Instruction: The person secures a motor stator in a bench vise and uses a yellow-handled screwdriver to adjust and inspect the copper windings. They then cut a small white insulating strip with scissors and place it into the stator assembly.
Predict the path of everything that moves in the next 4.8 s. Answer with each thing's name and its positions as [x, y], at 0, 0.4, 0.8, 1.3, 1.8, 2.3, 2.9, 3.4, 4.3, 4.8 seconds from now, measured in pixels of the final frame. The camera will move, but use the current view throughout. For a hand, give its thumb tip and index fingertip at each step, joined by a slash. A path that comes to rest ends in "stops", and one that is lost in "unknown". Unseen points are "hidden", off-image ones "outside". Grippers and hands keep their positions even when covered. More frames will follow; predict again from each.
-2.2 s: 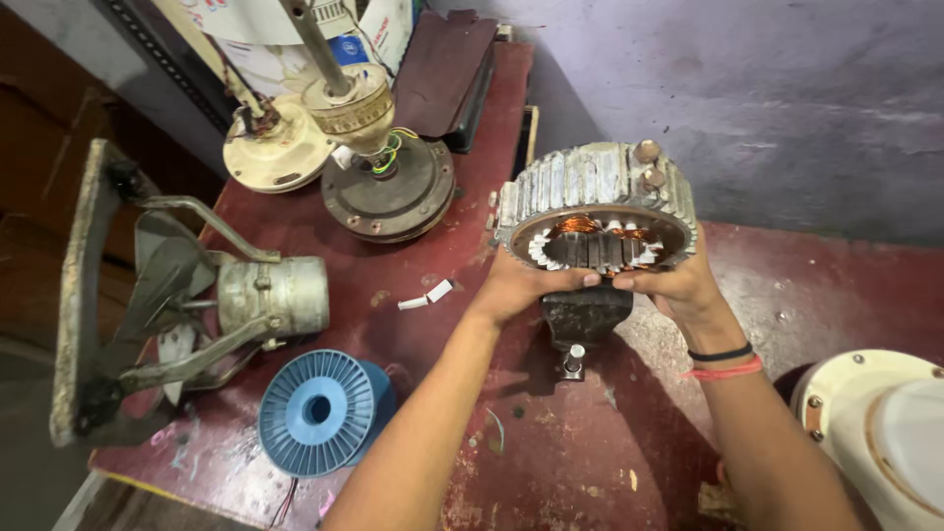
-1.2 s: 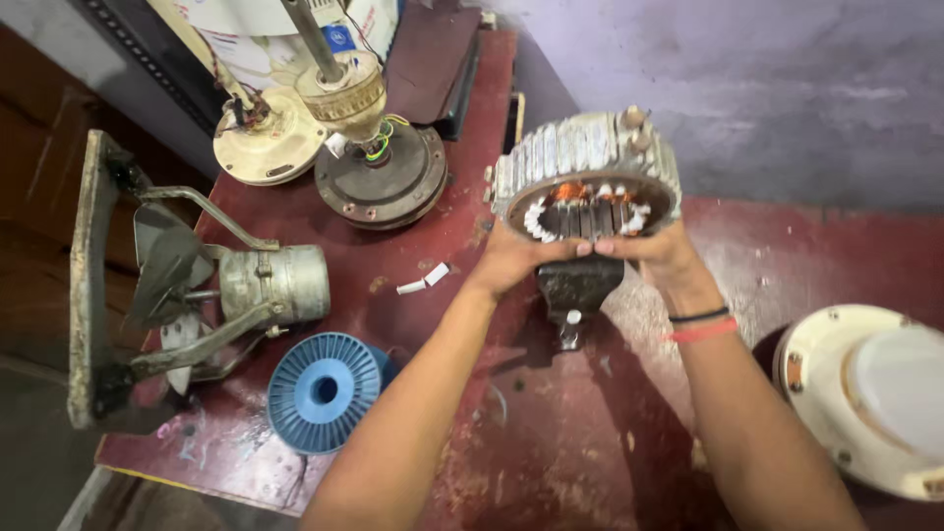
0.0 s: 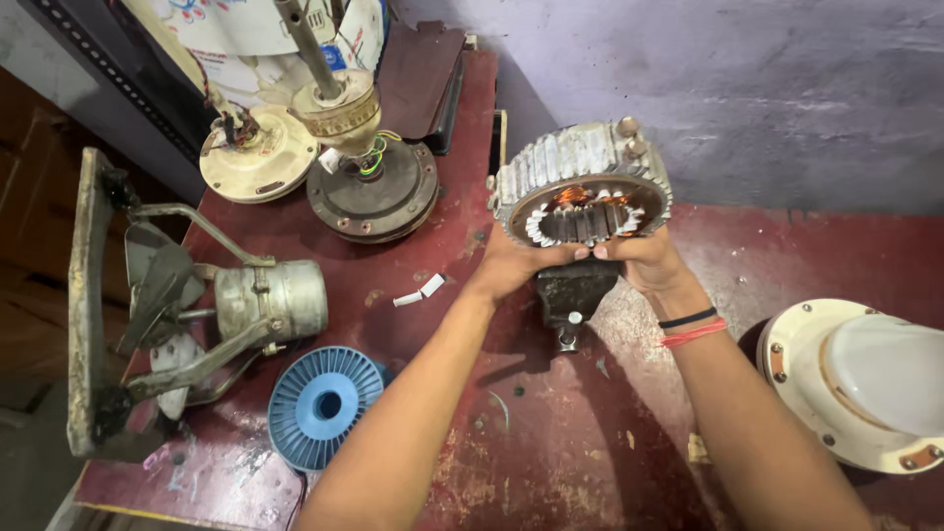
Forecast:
ribbed metal motor stator: [581, 186] [581, 188] [582, 194] [579, 195] [568, 184] [554, 165] [571, 158] [591, 155] [600, 161] [600, 155]
dark swivel bench vise: [574, 292] [574, 292] [574, 292] [559, 289] [608, 262] [576, 261] [587, 272] [610, 276] [591, 313] [591, 313]
yellow-handled screwdriver: hidden hidden [755, 364] [755, 364] [755, 364] [755, 364] [700, 308] [853, 218] [809, 303] [747, 217]
left hand: [581, 255]/[570, 204] [581, 256]/[569, 202] [593, 280]/[537, 218] [561, 317]/[525, 257] [481, 235]/[510, 208] [520, 176]/[533, 174] [526, 154]/[529, 146] [598, 237]/[512, 144] [577, 232]/[565, 172] [574, 222]/[560, 184]
right hand: [603, 248]/[598, 209] [598, 248]/[596, 199] [602, 251]/[597, 204] [590, 255]/[601, 211] [531, 272]/[596, 237] [586, 311]/[615, 250] [707, 341]/[712, 318] [784, 219]/[775, 220] [750, 264]/[720, 260] [677, 188]/[659, 186]

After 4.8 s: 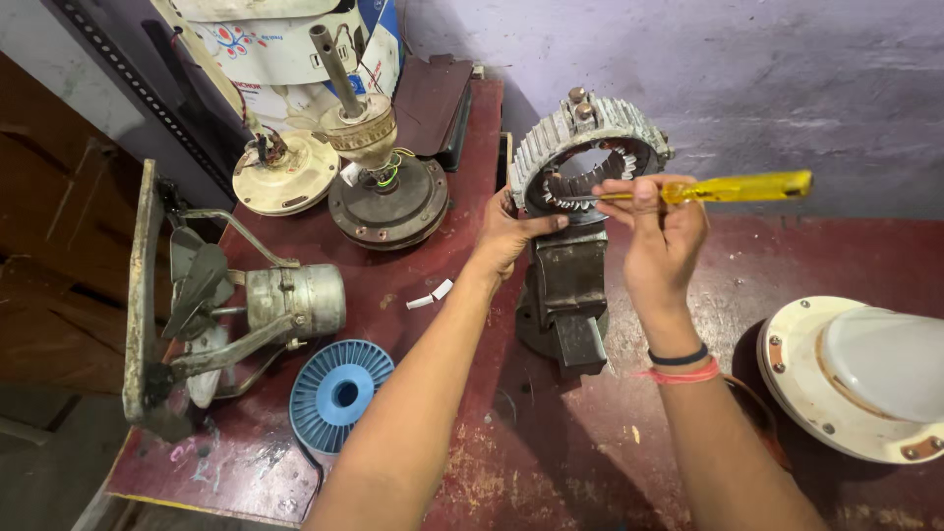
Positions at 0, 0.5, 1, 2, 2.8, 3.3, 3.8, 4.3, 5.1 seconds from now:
yellow-handled screwdriver: [693, 192] [675, 156] [651, 215] [667, 220] [617, 289] [685, 209] [627, 148] [629, 151] [629, 289]
right hand: [647, 180]/[633, 181] [635, 156]/[625, 166] [610, 210]/[608, 208] [659, 202]/[636, 208] [590, 264]/[599, 255] [642, 201]/[640, 196] [597, 162]/[601, 159] [605, 168]/[610, 164] [600, 258]/[604, 248]

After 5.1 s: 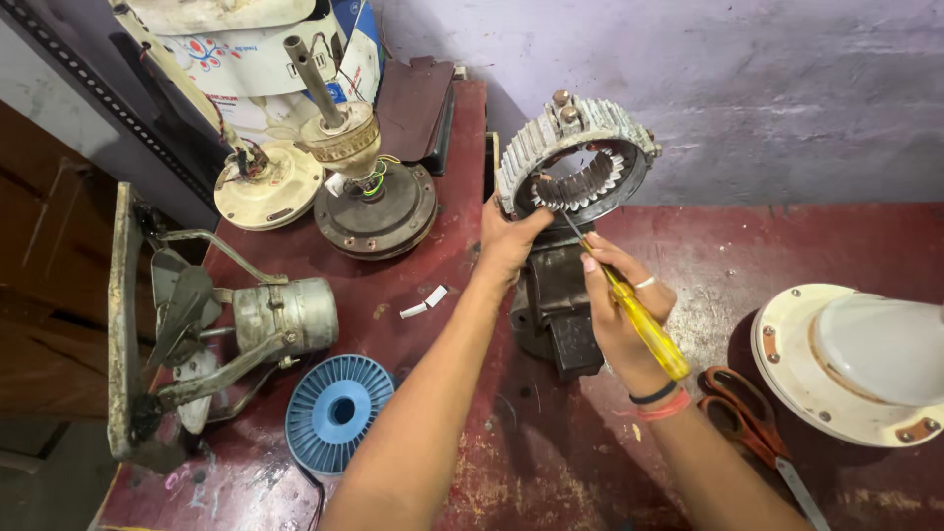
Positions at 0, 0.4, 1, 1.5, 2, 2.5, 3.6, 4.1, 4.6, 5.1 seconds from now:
yellow-handled screwdriver: [624, 295] [626, 298] [624, 294] [607, 300] [599, 278] [602, 287] [616, 294] [595, 285] [577, 272] [585, 286]
right hand: [594, 261]/[598, 250] [597, 258]/[599, 242] [601, 258]/[599, 245] [586, 261]/[584, 258] [575, 236]/[579, 224] [582, 244]/[586, 235] [589, 251]/[587, 247] [570, 244]/[569, 251] [553, 218]/[556, 218] [564, 243]/[564, 247]

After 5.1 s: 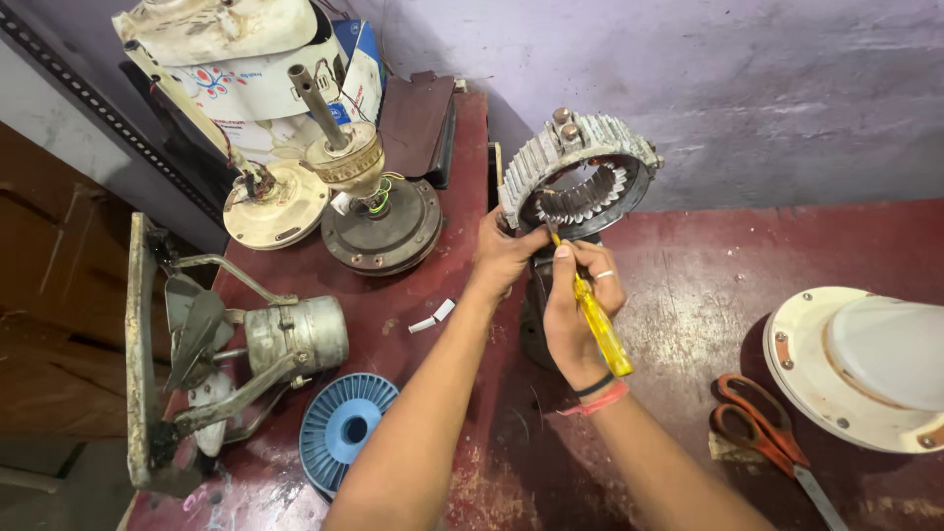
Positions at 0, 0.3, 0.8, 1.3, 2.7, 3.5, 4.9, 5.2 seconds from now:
ribbed metal motor stator: [578, 177] [577, 178] [578, 178] [580, 177] [565, 180] [562, 211] [563, 213] [568, 217]
dark swivel bench vise: [537, 305] [537, 305] [537, 305] [537, 305] [581, 311] [546, 302] [562, 300] [561, 309]
yellow-handled screwdriver: [587, 296] [593, 300] [638, 290] [611, 313] [637, 315] [649, 214] [639, 393] [639, 393]
left hand: [551, 228]/[542, 205] [554, 229]/[545, 204] [556, 229]/[545, 204] [554, 229]/[545, 204] [546, 261]/[514, 203] [573, 393]/[564, 330] [564, 315]/[555, 297] [567, 326]/[546, 299]
right hand: [564, 254]/[565, 258] [567, 264]/[566, 259] [602, 252]/[603, 248] [589, 267]/[592, 268] [605, 353]/[647, 311] [640, 218]/[656, 207] [579, 273]/[607, 206] [584, 280]/[614, 211]

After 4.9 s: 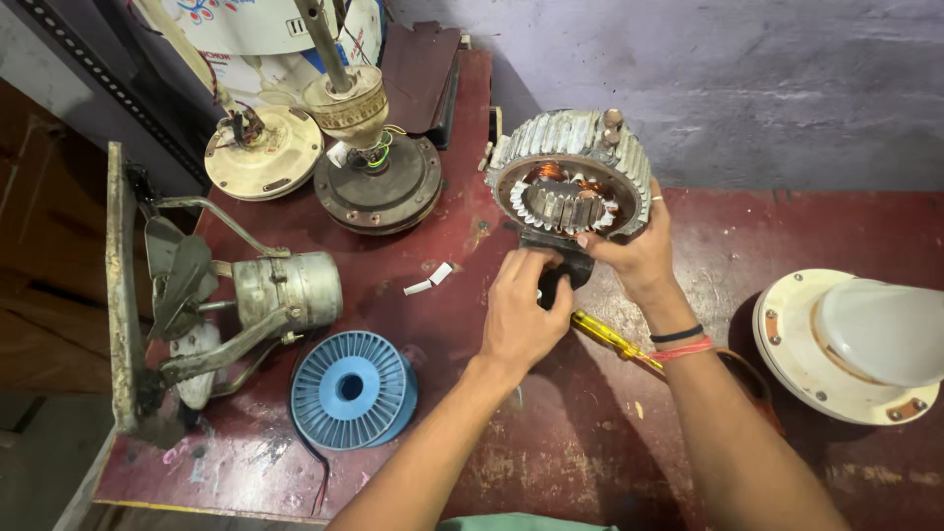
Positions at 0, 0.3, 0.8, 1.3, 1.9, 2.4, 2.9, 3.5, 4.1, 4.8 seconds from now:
ribbed metal motor stator: [568, 177] [572, 181] [563, 176] [580, 166] [560, 156] stops
orange-handled scissors: [761, 401] [761, 401] [761, 401] [761, 401] [761, 401] [786, 474] [734, 458] [731, 457] [716, 396] outside
left hand: [564, 279]/[556, 261] [566, 290]/[547, 262] [525, 248]/[517, 222] [538, 252]/[525, 224] [402, 309]/[392, 283] [429, 276]/[442, 234] [437, 269]/[441, 257] [436, 272]/[443, 261] [440, 273]/[438, 258] [426, 290]/[436, 278]
right hand: [579, 239]/[611, 172] [583, 247]/[617, 179] [554, 286]/[594, 214] [583, 278]/[624, 206] [637, 367]/[640, 350] [648, 366]/[648, 360] [675, 355]/[698, 346] [692, 414]/[679, 379] [732, 361]/[738, 343] [526, 473]/[537, 475]

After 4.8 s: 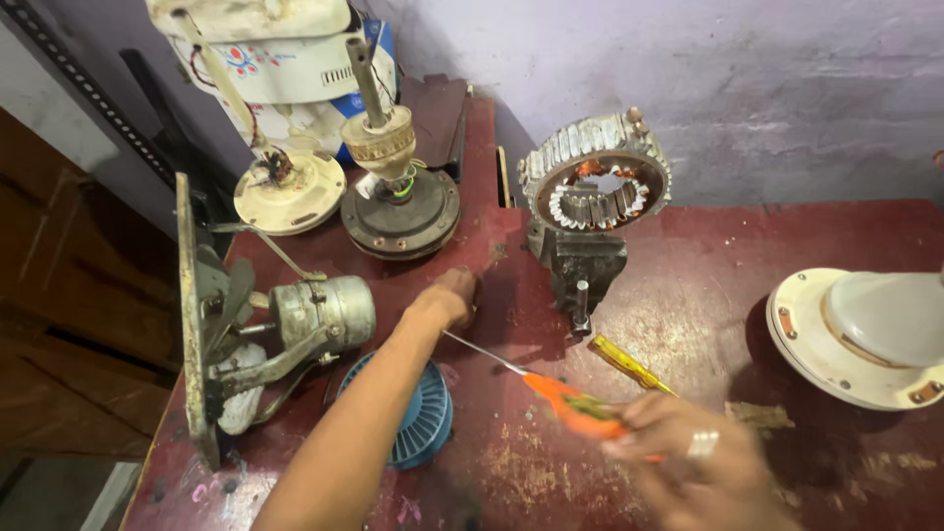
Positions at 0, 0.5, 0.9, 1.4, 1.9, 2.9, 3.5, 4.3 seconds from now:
orange-handled scissors: [553, 392] [540, 431] [515, 423] [532, 390] [530, 331] [527, 323] [531, 325] [534, 326]
small white insulating strip: hidden [489, 267] [499, 273] [493, 271] [481, 256] [511, 269] [515, 274] [520, 274]
left hand: [463, 314]/[472, 302] [492, 266]/[498, 258] [496, 269]/[497, 264] [487, 267]/[488, 261] [478, 253]/[475, 244] [506, 277]/[507, 260] [515, 280]/[513, 266] [520, 278]/[516, 267]
right hand: [613, 456]/[628, 453] [627, 481]/[597, 425] [547, 462]/[549, 435] [554, 422]/[546, 385] [503, 369]/[522, 322] [505, 357]/[523, 319] [512, 354]/[525, 327] [513, 356]/[523, 336]

